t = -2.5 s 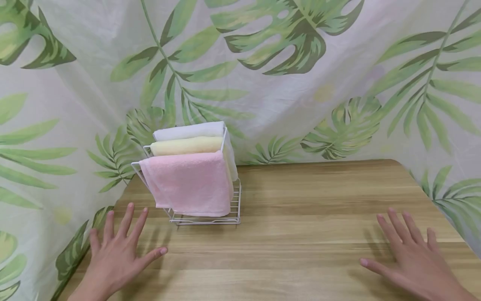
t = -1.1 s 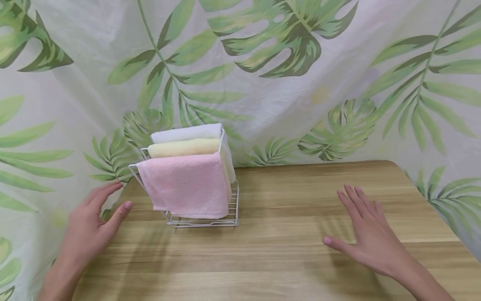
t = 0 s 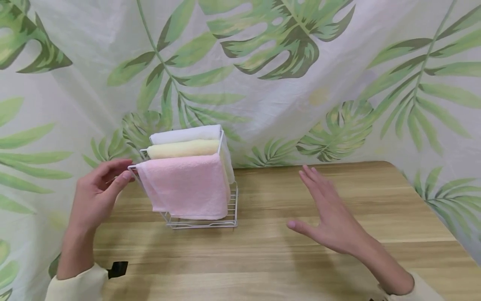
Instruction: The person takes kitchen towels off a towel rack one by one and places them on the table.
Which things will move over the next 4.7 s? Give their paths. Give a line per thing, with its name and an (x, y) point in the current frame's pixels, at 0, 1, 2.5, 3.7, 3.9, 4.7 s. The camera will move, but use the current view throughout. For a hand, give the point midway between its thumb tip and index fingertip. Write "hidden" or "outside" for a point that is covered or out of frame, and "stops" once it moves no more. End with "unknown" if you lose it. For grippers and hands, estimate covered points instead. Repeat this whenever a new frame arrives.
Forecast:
right hand: (285, 195) (251, 178) (190, 157) (169, 165) stops

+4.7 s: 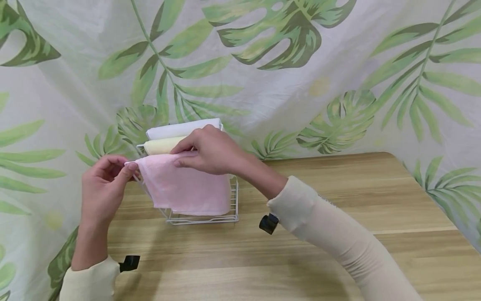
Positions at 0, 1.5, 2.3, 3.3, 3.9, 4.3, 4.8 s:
pink towel: (186, 183) (177, 183) (173, 196) (193, 201) (219, 221) (237, 222) (253, 222)
right hand: (165, 162) (158, 159) (166, 186) (188, 193) (206, 197) (224, 198) (240, 199)

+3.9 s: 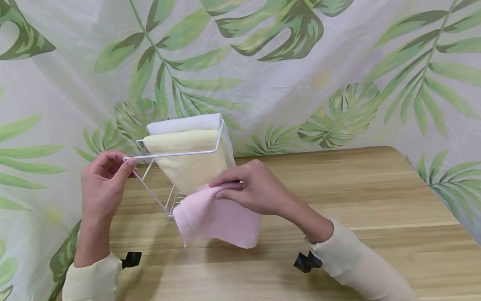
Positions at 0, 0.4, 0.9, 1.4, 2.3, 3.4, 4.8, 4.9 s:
pink towel: (218, 217) (236, 218) (252, 218) (272, 218) (282, 233) (276, 230) (275, 214) (275, 213)
right hand: (205, 193) (223, 194) (240, 195) (260, 193) (268, 207) (261, 205) (261, 180) (261, 179)

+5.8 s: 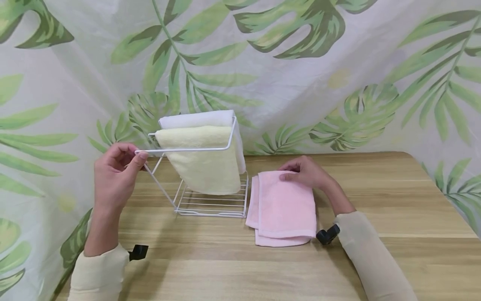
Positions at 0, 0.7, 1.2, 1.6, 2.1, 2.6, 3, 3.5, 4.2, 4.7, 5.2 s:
right hand: (270, 174) (266, 176) (266, 178) (266, 178) (268, 176) (269, 167) (259, 155) (245, 136) (221, 122) (203, 120) (189, 127)

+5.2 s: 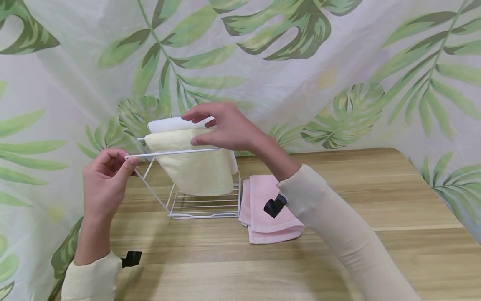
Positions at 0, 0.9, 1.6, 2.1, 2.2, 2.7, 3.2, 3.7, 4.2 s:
pale yellow towel: (192, 160) (192, 164) (188, 160) (186, 153) (186, 152) (185, 144) (186, 139) (189, 136) (197, 133)
right hand: (180, 130) (178, 140) (176, 131) (176, 124) (175, 122) (175, 114) (181, 110) (189, 111) (207, 114)

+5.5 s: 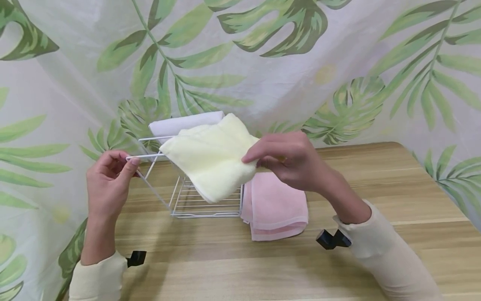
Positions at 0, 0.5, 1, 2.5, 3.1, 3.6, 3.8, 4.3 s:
pale yellow towel: (215, 156) (236, 163) (265, 178) (356, 215) (348, 215) (341, 207) (340, 205) (338, 204)
right hand: (241, 164) (265, 170) (286, 173) (347, 186) (333, 179) (326, 167) (324, 165) (318, 167)

